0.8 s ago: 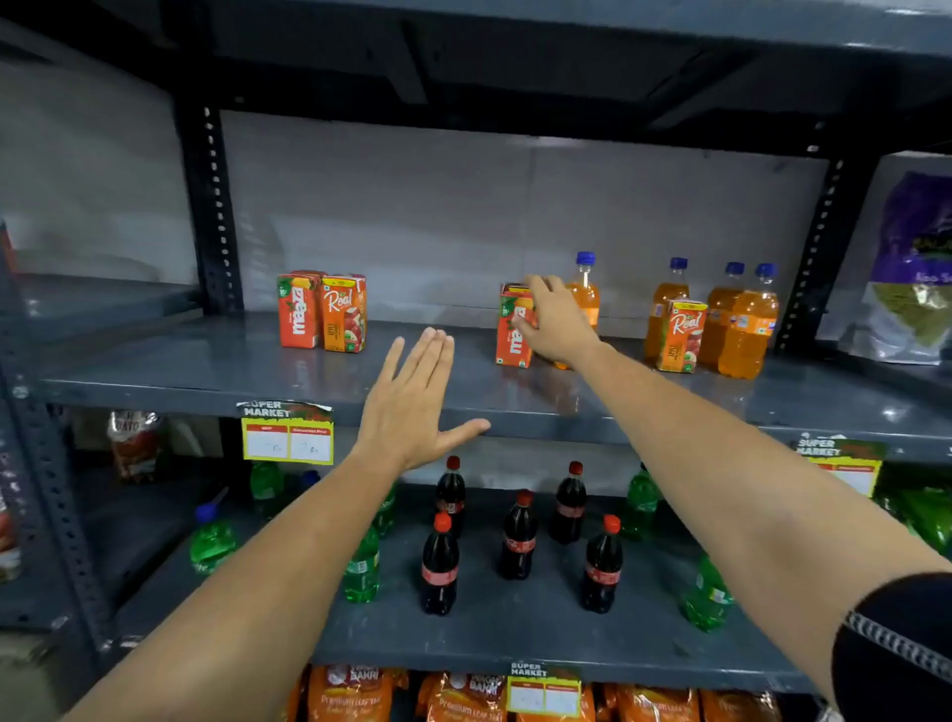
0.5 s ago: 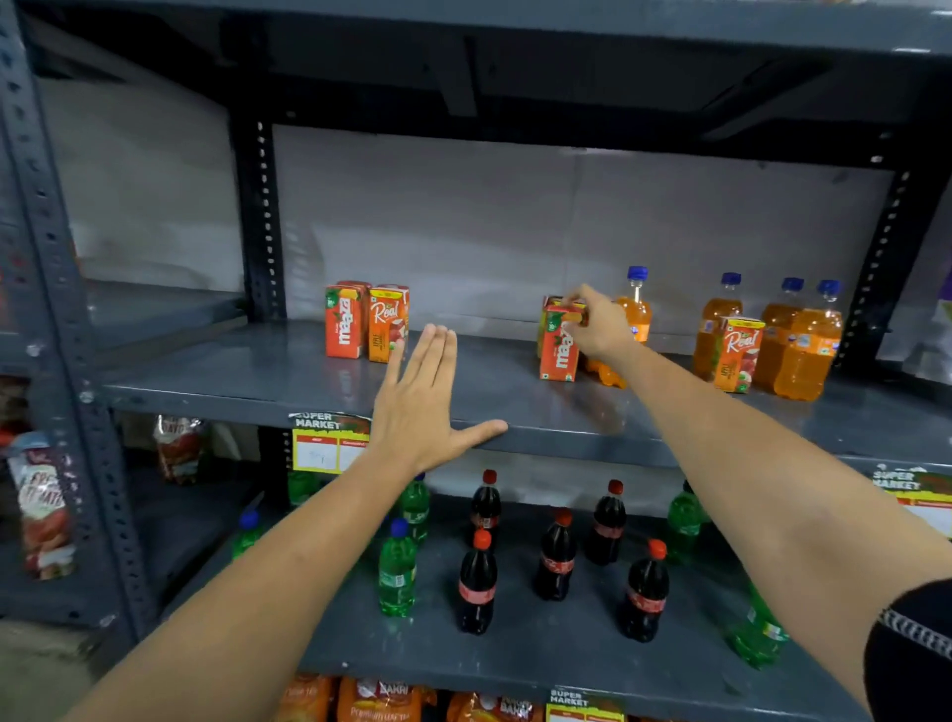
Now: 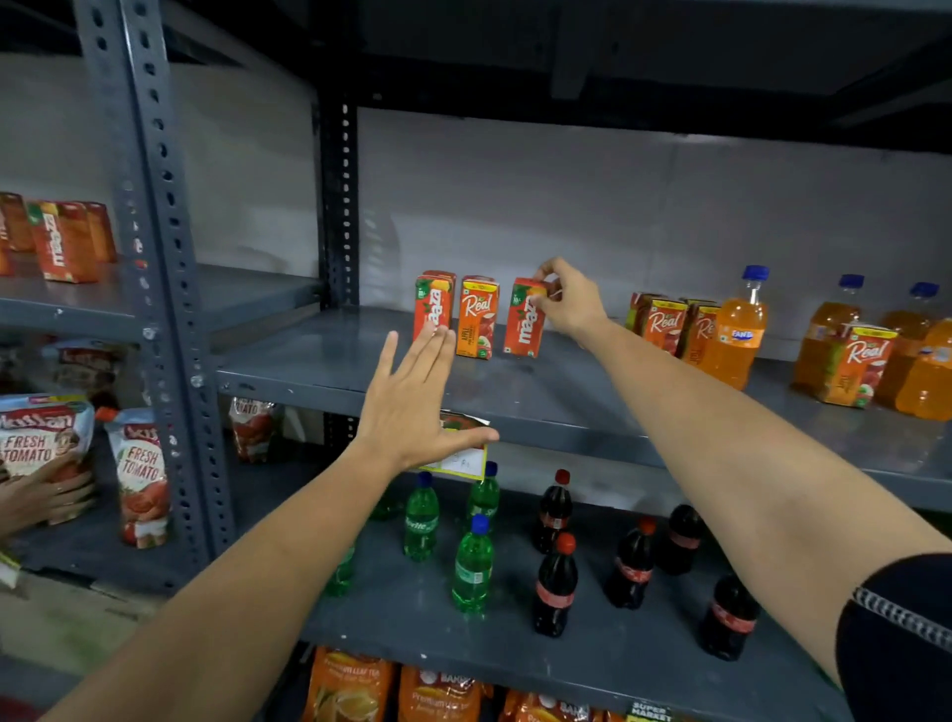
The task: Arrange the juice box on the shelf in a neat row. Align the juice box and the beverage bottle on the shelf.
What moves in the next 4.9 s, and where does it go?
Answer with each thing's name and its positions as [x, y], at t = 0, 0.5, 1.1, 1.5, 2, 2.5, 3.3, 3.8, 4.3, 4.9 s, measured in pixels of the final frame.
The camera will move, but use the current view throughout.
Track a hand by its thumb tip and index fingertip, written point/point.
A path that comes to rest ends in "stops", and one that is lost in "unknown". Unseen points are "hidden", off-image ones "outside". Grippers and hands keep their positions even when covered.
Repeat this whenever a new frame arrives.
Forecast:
orange Real juice box: [478, 317] [476, 318] [601, 332] [659, 341] stops
orange Fanta bottle: [736, 332] [736, 332] [736, 332] [736, 332] [732, 339] [812, 342] stops
orange Real juice box: [857, 365] [857, 365] [857, 365] [857, 365] [857, 365] [857, 365] [860, 366] [767, 364] [727, 351] [728, 353]
left hand: [496, 429]/[446, 336] [496, 424]/[441, 342] [579, 444]/[519, 354] [701, 446]/[620, 365] [716, 443]/[631, 377] [897, 461]/[783, 378] [844, 469]/[746, 392] [764, 453]/[671, 377] [760, 457]/[671, 373] [487, 354]/[455, 311]
right hand: [535, 297]/[539, 283] [475, 301]/[483, 275] [608, 312]/[605, 287] [665, 322]/[662, 300] [729, 294]/[729, 279] [812, 294]/[811, 287] [880, 348]/[864, 316] [786, 336]/[774, 313] [739, 327]/[736, 298] [548, 298]/[568, 281]

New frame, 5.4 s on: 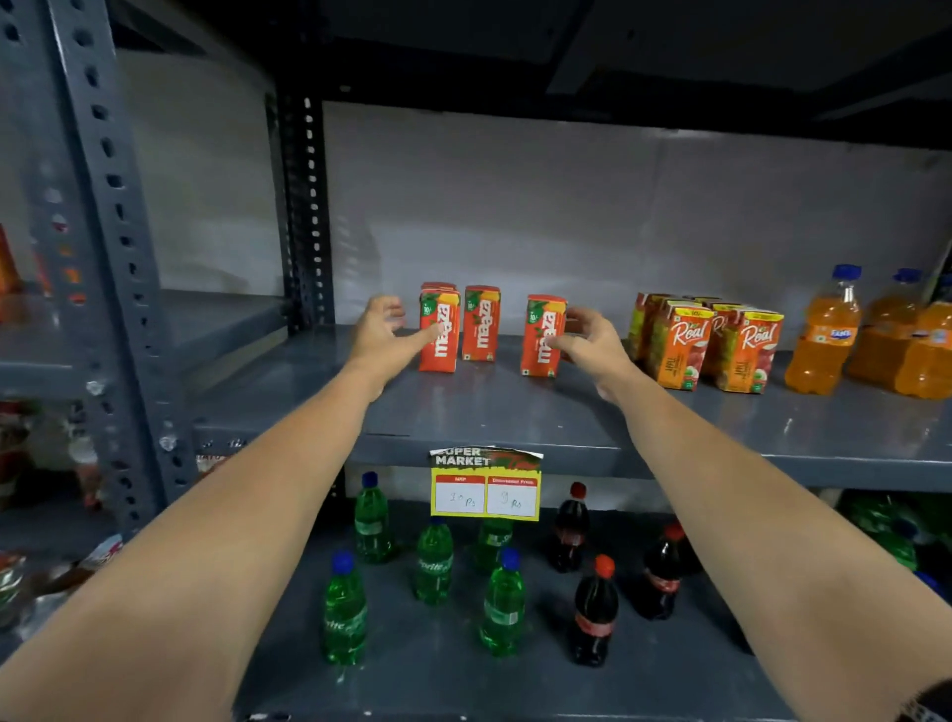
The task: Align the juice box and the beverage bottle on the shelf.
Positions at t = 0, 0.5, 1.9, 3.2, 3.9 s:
red Maaza juice box: [543, 336] [507, 336] [488, 330] stops
orange Real juice box: [681, 347] [681, 347] [681, 347] [694, 345] [704, 343]
left hand: [438, 329]/[402, 304] [438, 340]/[416, 315] [576, 369]/[551, 375] [719, 370]/[673, 337] [811, 388]/[777, 349]
right hand: [543, 338]/[565, 314] [508, 341]/[522, 322] [695, 377]/[738, 388] [745, 366]/[751, 343] [869, 372]/[902, 363]

